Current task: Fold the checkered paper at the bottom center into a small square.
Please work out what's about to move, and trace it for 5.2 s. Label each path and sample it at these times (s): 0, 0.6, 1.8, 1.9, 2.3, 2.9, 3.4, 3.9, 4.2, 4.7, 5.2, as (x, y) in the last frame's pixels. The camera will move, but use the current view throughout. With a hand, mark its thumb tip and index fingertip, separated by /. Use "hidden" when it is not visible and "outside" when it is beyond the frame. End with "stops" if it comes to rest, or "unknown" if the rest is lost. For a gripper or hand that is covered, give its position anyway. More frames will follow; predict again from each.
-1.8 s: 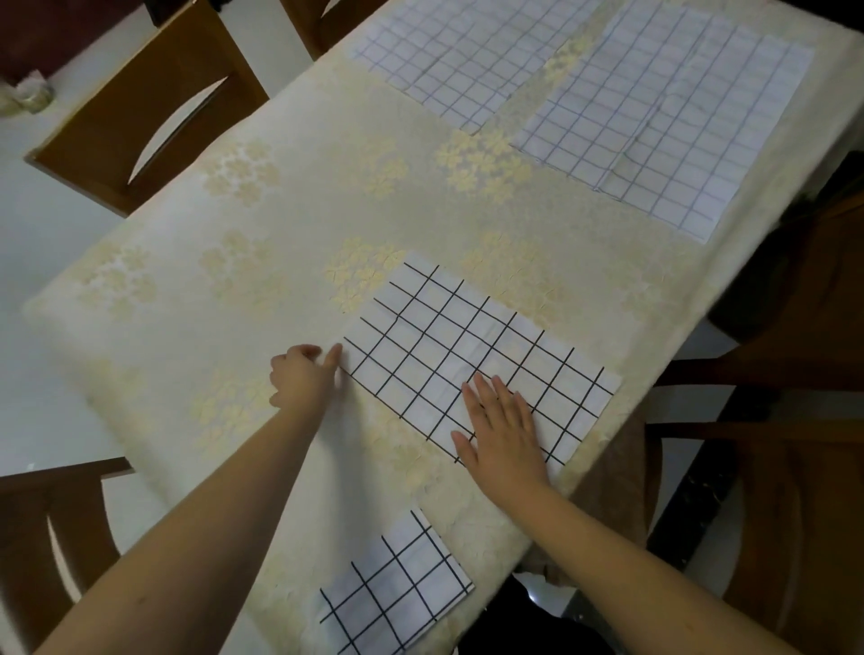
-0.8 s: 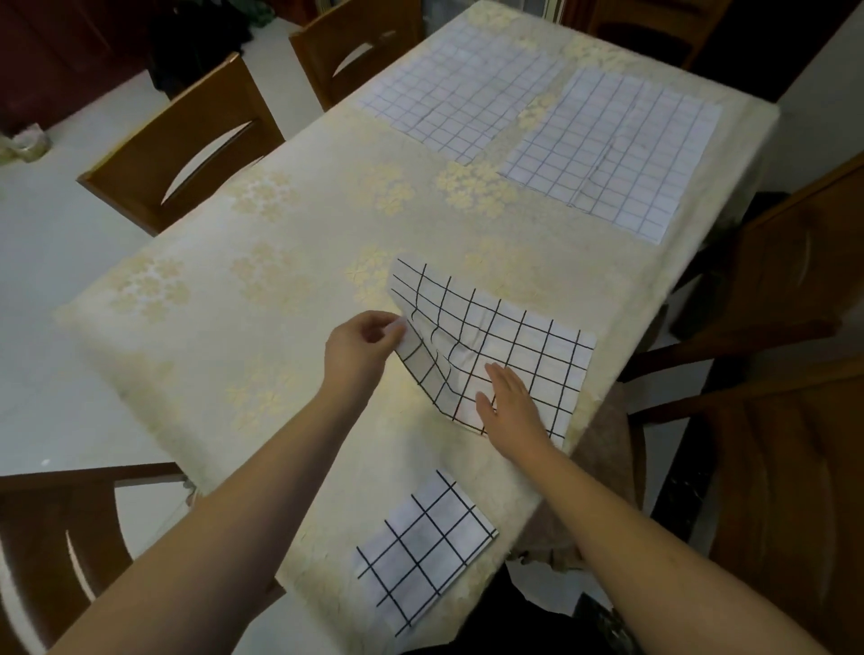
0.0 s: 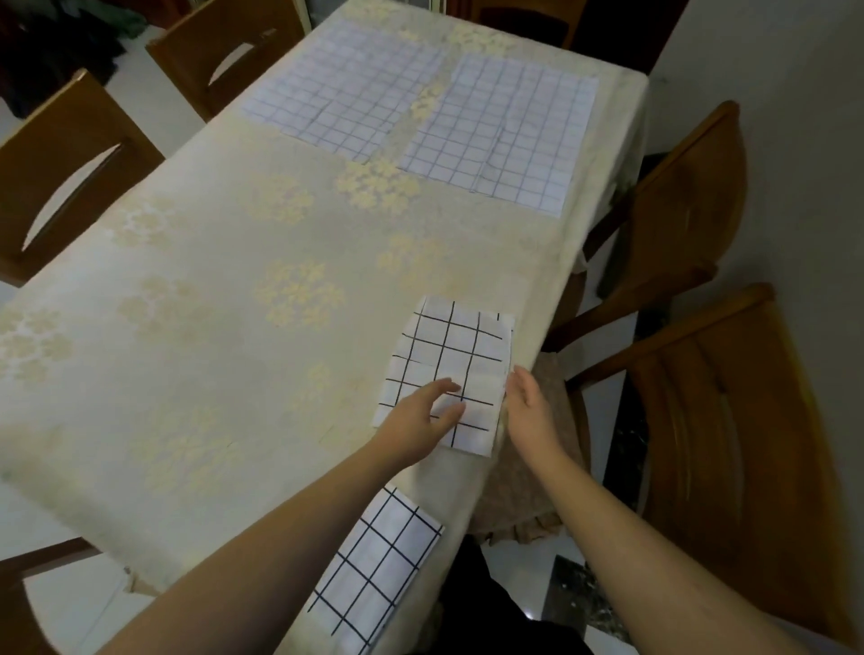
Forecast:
white checkered paper: (448, 375) (456, 369) (450, 371) (451, 370) (448, 371) (444, 371) (427, 387) (425, 402) (426, 402) (426, 408) (421, 408)
left hand: (461, 404)/(458, 384) (432, 390)/(423, 355) (427, 345)/(427, 313) (427, 344)/(428, 310) (407, 308)/(395, 290) (409, 326)/(399, 314) (377, 363)/(385, 355) (347, 403)/(374, 409) (378, 396)/(358, 385) (373, 405)/(361, 400) (367, 391)/(367, 399)
right hand: (509, 377)/(511, 363) (451, 351)/(455, 324) (471, 357)/(490, 324) (471, 357)/(490, 325) (472, 356)/(489, 327) (483, 352)/(523, 311) (470, 350)/(469, 316) (485, 412)/(471, 414) (486, 393)/(475, 378) (426, 374)/(431, 361) (435, 373)/(441, 374)

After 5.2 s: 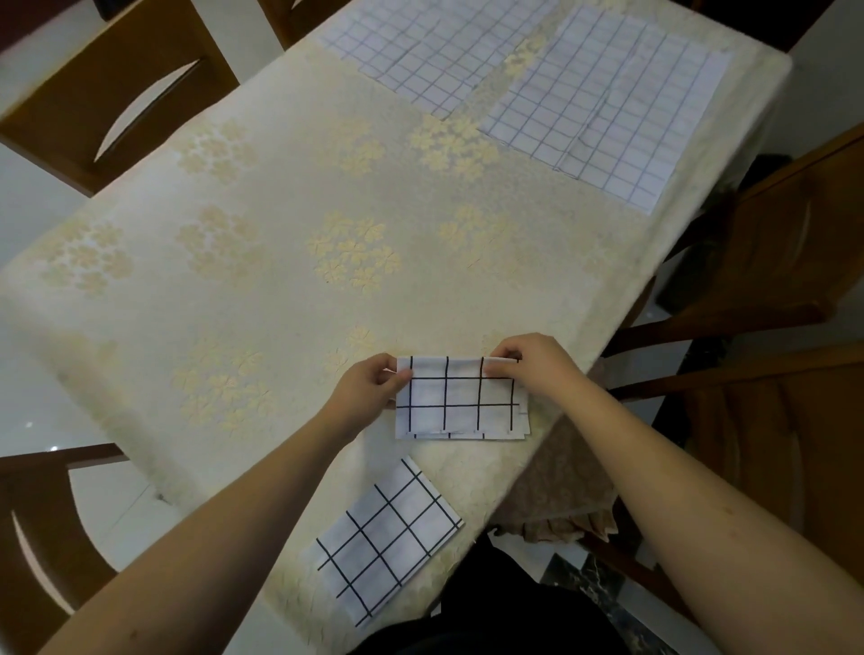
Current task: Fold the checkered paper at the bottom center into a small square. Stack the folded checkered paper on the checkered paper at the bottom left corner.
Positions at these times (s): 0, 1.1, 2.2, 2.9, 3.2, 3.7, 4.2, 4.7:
white checkered paper: (462, 397) (401, 525) (393, 527) (392, 526) (391, 527) (390, 527) (379, 560) (383, 563)
left hand: (410, 369)/(408, 377) (336, 600)/(323, 578) (324, 569)/(311, 603) (387, 579)/(341, 525) (390, 585)/(340, 532) (390, 586)/(345, 524) (320, 612)/(281, 570) outside
right hand: (483, 365)/(489, 366) (443, 502)/(437, 498) (429, 477)/(433, 444) (397, 537)/(381, 481) (397, 535)/(382, 480) (397, 537)/(375, 482) (365, 573)/(353, 525) outside

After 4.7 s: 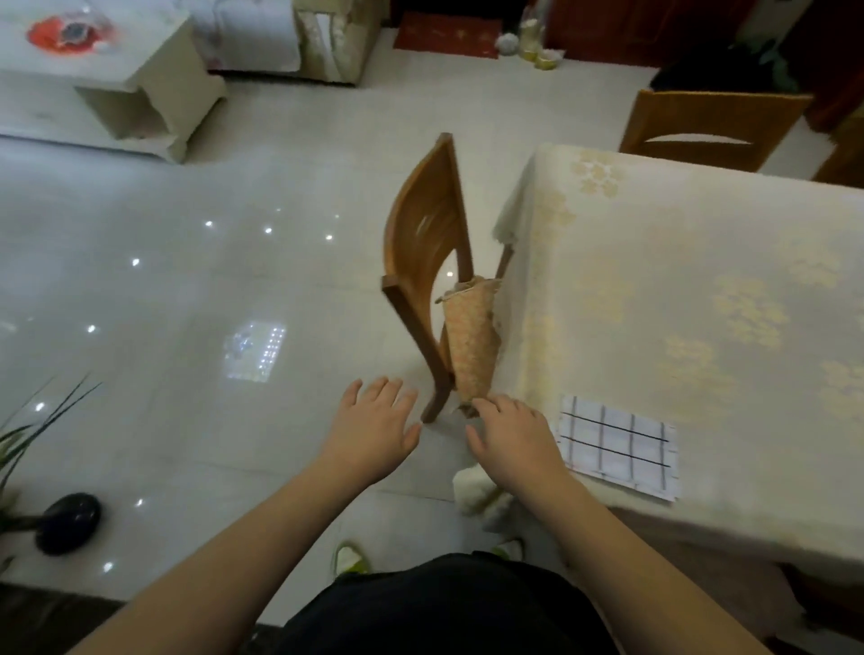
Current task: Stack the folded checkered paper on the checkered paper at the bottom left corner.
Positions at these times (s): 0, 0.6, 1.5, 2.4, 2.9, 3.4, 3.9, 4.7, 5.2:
left hand: (422, 416)/(415, 382) (225, 383)/(222, 357) (266, 202)/(264, 204) (254, 79)/(260, 93) (336, 12)/(346, 30) outside/(409, 7) outside outside outside
right hand: (466, 419)/(470, 399) (302, 359)/(312, 331) (302, 197)/(311, 178) (282, 88)/(304, 102) (367, 47)/(383, 55) (415, 14)/(428, 32) outside/(471, 14) (605, 3)/(621, 9) outside

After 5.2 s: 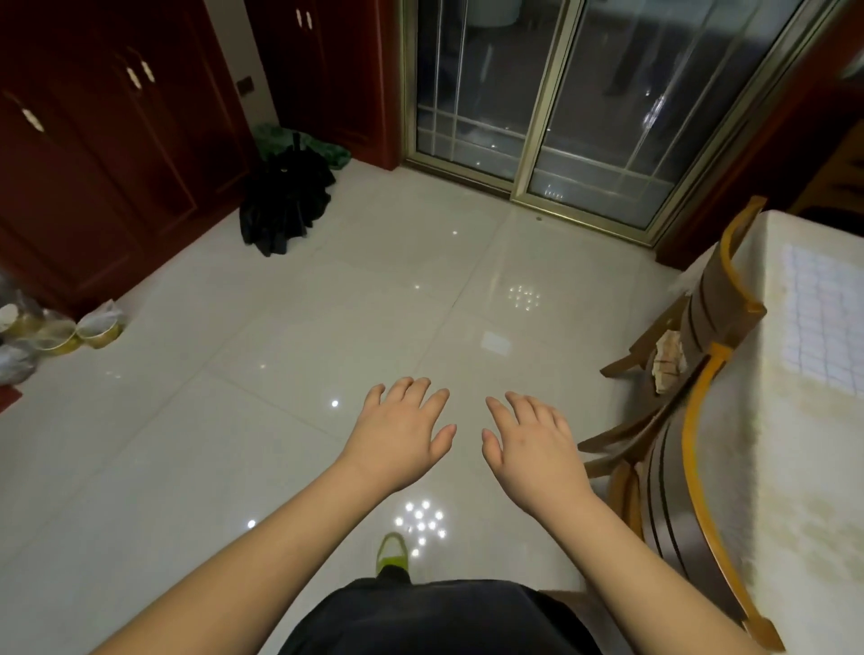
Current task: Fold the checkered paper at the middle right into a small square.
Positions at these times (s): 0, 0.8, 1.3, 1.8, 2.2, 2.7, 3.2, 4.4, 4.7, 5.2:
white checkered paper: (832, 321) (832, 321) (832, 321) (832, 321) (832, 321) (832, 321) (832, 321) (832, 321) (832, 321) (858, 324)
left hand: (452, 423)/(443, 385) (543, 267)/(529, 266) (628, 192)/(613, 197) (639, 139)/(632, 149) (666, 129)/(674, 127) (745, 126)/(742, 139) (801, 150)/(808, 163) (860, 213)/outside outside (863, 244)/(857, 258)
right hand: (486, 425)/(491, 389) (566, 283)/(577, 271) (642, 212)/(648, 213) (652, 161)/(664, 156) (670, 140)/(678, 152) (739, 147)/(744, 160) (793, 164)/(797, 181) (834, 219)/(841, 243) (816, 237)/(830, 258) (816, 237)/(826, 257)

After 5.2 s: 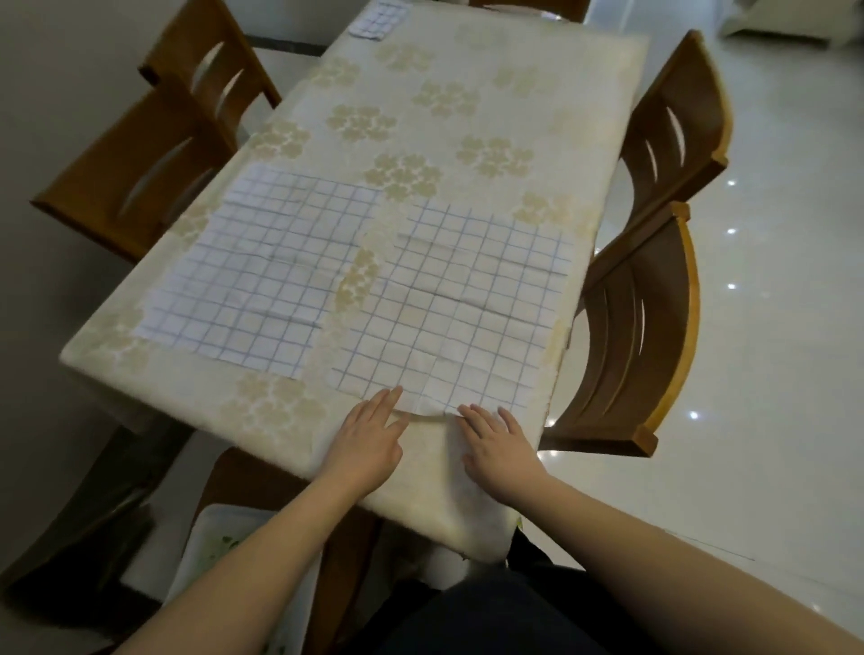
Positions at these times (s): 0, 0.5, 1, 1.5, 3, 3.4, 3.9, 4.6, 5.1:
white checkered paper: (456, 308) (449, 340) (447, 370) (460, 358) (464, 365) (456, 363) (458, 356) (441, 370) (440, 378)
left hand: (393, 440)/(407, 416) (348, 436)/(354, 424) (337, 419)/(343, 419) (410, 337)/(412, 295) (395, 357)/(376, 329) (354, 349)/(336, 335) (350, 345)/(344, 348) (362, 387)/(370, 397) (406, 418)/(404, 422)
right hand: (465, 451)/(459, 411) (465, 473)/(440, 449) (464, 482)/(458, 458) (539, 357)/(535, 357) (479, 364)/(478, 335) (476, 373)/(477, 336) (458, 410)/(457, 378) (441, 393)/(448, 361) (472, 320)/(467, 314)

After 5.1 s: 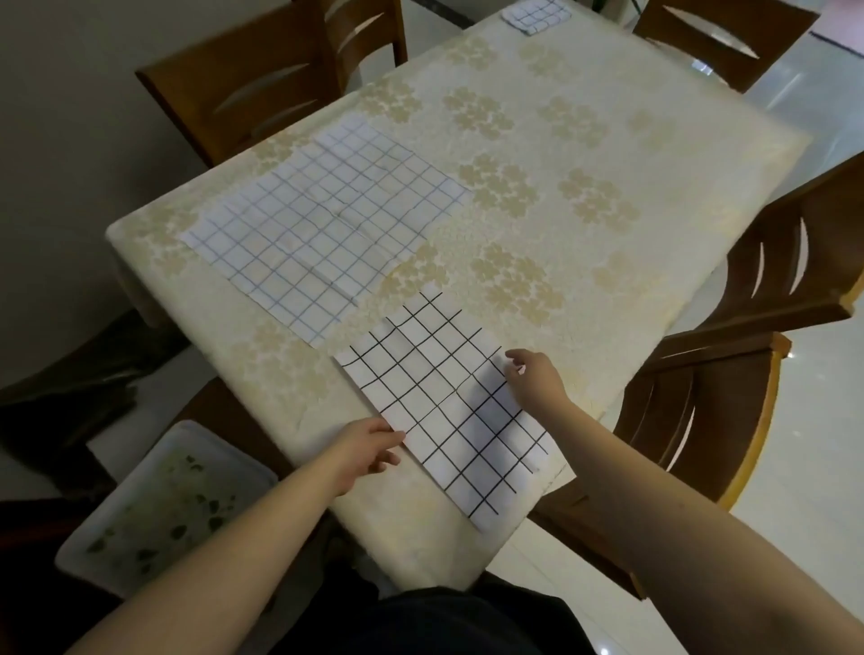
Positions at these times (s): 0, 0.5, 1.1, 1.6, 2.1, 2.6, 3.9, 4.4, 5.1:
white checkered paper: (452, 401) (458, 408) (446, 387) (445, 341) (429, 413) (417, 422) (426, 422) stops
left hand: (403, 435)/(399, 438) (409, 448)/(393, 430) (381, 407)/(379, 385) (362, 309)/(362, 305) (348, 430)/(354, 425) (333, 429)/(331, 431) (380, 433)/(380, 371) (368, 450)/(367, 378) (384, 482)/(393, 491)
right hand: (510, 364)/(507, 354) (491, 347)/(503, 359) (510, 348)/(510, 366) (545, 303)/(534, 316) (486, 473)/(492, 471) (439, 472)/(464, 436) (446, 449)/(471, 409) (454, 451)/(477, 409) (445, 362)/(451, 363)

